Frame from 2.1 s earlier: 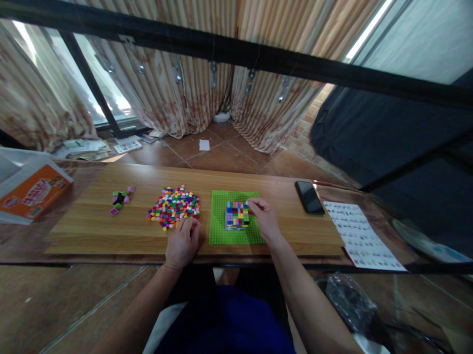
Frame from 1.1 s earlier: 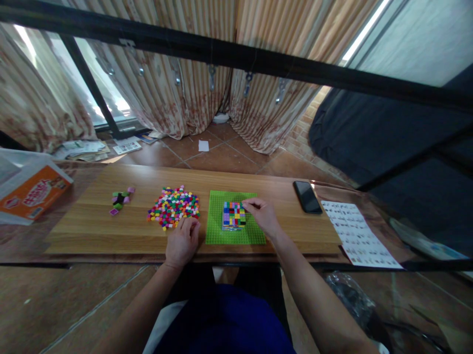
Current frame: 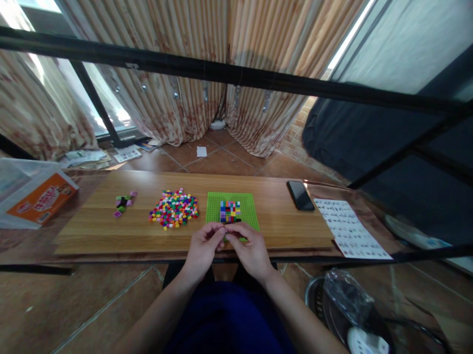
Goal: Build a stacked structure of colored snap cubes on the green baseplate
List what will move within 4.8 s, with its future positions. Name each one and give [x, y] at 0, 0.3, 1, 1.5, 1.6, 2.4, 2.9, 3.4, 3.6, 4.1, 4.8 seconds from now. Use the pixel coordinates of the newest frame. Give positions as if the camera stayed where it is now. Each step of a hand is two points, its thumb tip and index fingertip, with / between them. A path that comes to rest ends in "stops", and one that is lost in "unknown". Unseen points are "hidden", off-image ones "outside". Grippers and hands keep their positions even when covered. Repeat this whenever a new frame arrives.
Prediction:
pink snap cube: [225, 229] [232, 229] [243, 212] [240, 206] [239, 205] [237, 205] [237, 205] [237, 206] [236, 205] hidden hidden
left hand: [228, 229]/[226, 231] [234, 226]/[234, 226] [201, 227]/[201, 224] [203, 230]/[204, 229] [203, 229]/[205, 228] [203, 230]/[206, 229] [203, 231]/[206, 229] [203, 230]/[206, 229] [202, 231]/[205, 229] [183, 230]/[184, 226] [192, 220]/[191, 216]
right hand: [228, 236]/[222, 230] [233, 230]/[229, 228] [244, 214]/[240, 213] [242, 207]/[238, 207] [241, 206]/[237, 208] [240, 207]/[236, 206] [238, 206]/[237, 208] [238, 205]/[234, 210] [238, 205]/[235, 211] [243, 208]/[239, 209] [242, 227]/[238, 227]

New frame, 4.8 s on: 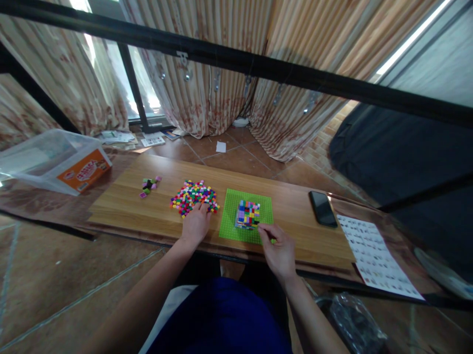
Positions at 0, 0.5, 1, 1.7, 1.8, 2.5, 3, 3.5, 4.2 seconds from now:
dark blue snap cube: hidden hidden [238, 228] [262, 208] [260, 207] [259, 207] [259, 207] hidden hidden
left hand: [209, 213]/[208, 209] [208, 213]/[210, 214] [240, 233]/[240, 230] [218, 219]/[214, 222] [215, 219]/[211, 221] [216, 221]/[212, 222] [215, 221]/[213, 222] [224, 227]/[221, 229] [251, 239]/[249, 238]
right hand: [261, 229]/[256, 229] [256, 232]/[250, 230] [243, 230]/[232, 224] [265, 210]/[260, 209] [263, 208]/[258, 208] [261, 208]/[257, 209] [261, 208]/[256, 213] [269, 214]/[263, 210] [247, 242]/[246, 233]

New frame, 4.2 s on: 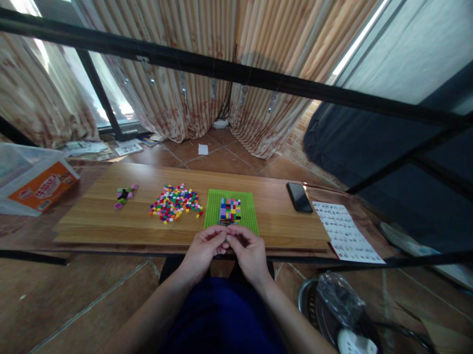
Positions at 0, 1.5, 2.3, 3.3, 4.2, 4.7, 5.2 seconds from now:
red snap cube: [226, 233] [250, 210] [238, 208] [238, 207] [240, 204] [239, 204] hidden
left hand: [231, 234]/[230, 234] [195, 226]/[197, 225] stops
right hand: [228, 237]/[227, 230] [252, 212]/[247, 211] [241, 207]/[238, 209] [241, 208]/[236, 209] [240, 200]/[241, 205] [237, 201]/[241, 205] [247, 201]/[248, 207]

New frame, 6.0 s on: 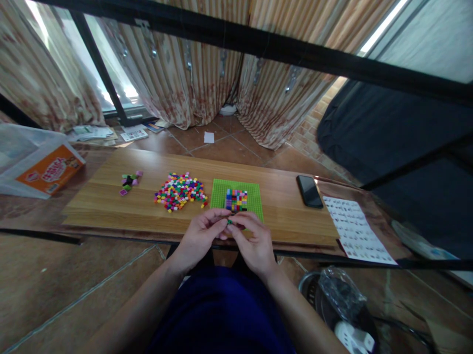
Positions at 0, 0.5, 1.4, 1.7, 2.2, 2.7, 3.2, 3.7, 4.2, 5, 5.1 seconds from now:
green snap cube: [229, 222] [232, 219] [238, 217] [237, 217] [242, 197] [242, 195] [243, 196] [243, 197] hidden hidden hidden
left hand: [230, 221]/[232, 216] [233, 219]/[233, 224] [238, 217]/[237, 223] [240, 216]/[237, 222] [210, 213]/[209, 219] [207, 214]/[205, 219] [207, 215]/[205, 219] [207, 215]/[205, 220] [207, 215]/[205, 220] [203, 214]/[203, 215] [201, 212]/[202, 213]
right hand: [231, 227]/[226, 222] [235, 223]/[230, 216] [239, 221]/[235, 216] [240, 222]/[235, 218] [245, 198]/[241, 197] [244, 198]/[241, 197] [245, 198]/[241, 197] [249, 202]/[240, 197] [249, 204]/[239, 196] [254, 204]/[248, 195] [257, 206]/[251, 200]

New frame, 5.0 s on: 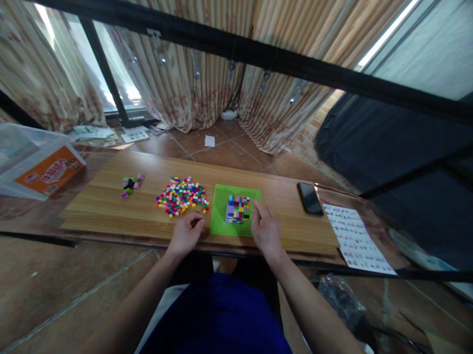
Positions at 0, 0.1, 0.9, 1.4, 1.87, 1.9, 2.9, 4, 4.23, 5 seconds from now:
purple snap cube: hidden hidden [217, 204] hidden hidden hidden hidden [242, 199] [241, 199] hidden
left hand: [204, 220]/[204, 221] [202, 218]/[203, 218] [217, 209]/[220, 209] [241, 203]/[243, 203] [242, 203]/[243, 201] [242, 203]/[243, 201] [241, 204]/[243, 203] [244, 206]/[242, 206] [242, 210]/[244, 203] [239, 210]/[244, 201]
right hand: [256, 211]/[250, 202] [259, 214]/[253, 207] [281, 218]/[277, 216] stops

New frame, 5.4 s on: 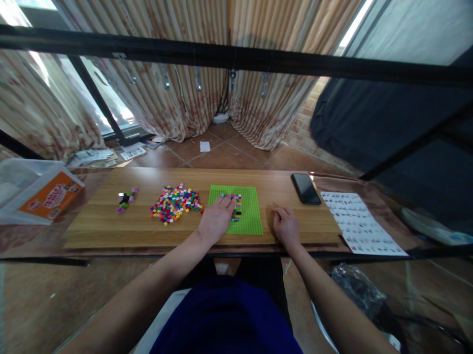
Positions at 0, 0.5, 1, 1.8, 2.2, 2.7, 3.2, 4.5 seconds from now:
red snap cube: hidden hidden [201, 208] [201, 208] [201, 210] [223, 202] [230, 198] hidden
left hand: [230, 210]/[237, 200] [230, 210]/[237, 200] [196, 217]/[199, 211] [197, 213]/[200, 212] [201, 212]/[201, 213] [223, 206]/[226, 203] [232, 201]/[233, 199] [232, 200]/[234, 198]

